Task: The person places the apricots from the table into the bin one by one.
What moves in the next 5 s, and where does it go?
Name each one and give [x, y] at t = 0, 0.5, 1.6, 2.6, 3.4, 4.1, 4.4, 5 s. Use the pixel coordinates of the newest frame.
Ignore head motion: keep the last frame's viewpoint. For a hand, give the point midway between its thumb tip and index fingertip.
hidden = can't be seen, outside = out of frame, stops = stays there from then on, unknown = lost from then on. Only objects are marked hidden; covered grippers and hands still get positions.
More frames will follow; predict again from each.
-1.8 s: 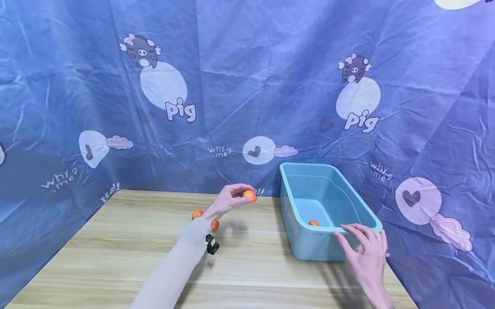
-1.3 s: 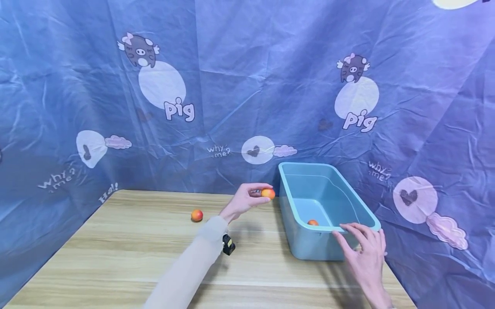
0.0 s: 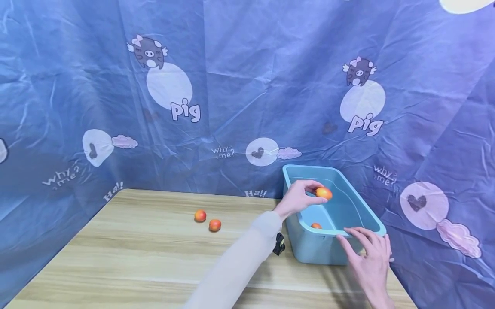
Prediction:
left hand: [333, 196] [336, 197] [297, 198] [249, 206] [216, 209] [201, 206] [204, 212] [204, 219]

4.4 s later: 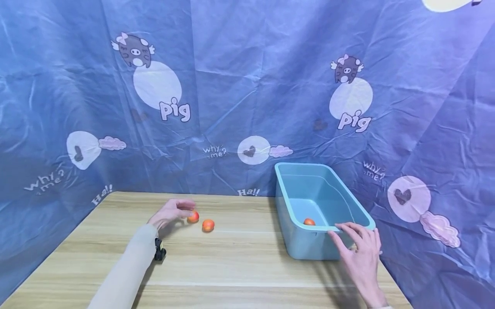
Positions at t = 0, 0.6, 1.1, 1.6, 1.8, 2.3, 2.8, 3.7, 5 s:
orange-red apricot: [193, 216] [193, 217] [193, 214] [197, 209] [200, 207] [217, 204] [226, 195] [250, 191] [287, 182]
left hand: [196, 212] [197, 219] [197, 217] [201, 210] [205, 208] [222, 205] [233, 197] [258, 191] [299, 185]

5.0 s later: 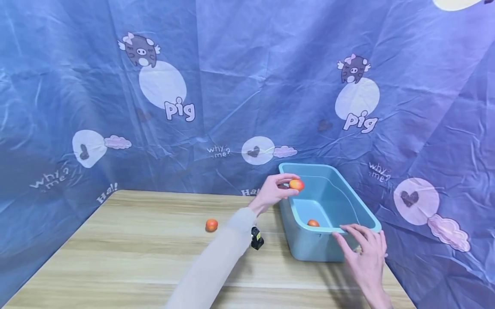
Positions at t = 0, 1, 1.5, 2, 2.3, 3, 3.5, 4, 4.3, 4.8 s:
orange-red apricot: [296, 185] [323, 192] [302, 201] stops
left hand: [305, 187] [332, 194] [326, 193] [309, 192] [295, 192] [261, 200] [246, 204] [226, 209] [218, 211] [215, 217]

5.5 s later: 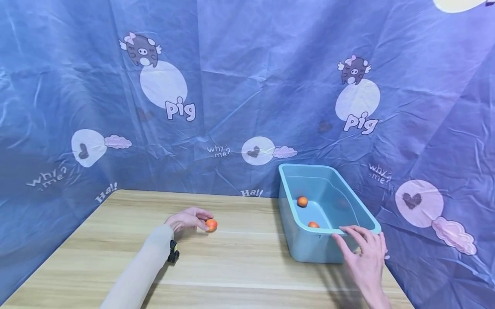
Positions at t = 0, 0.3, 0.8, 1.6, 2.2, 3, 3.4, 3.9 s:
orange-red apricot: [211, 225] [211, 224] [213, 222] [243, 203] [266, 192] [308, 183] [318, 189] [317, 215]
left hand: [214, 226] [215, 226] [217, 225] [248, 206] [272, 195] [316, 185] [326, 191] [332, 192]

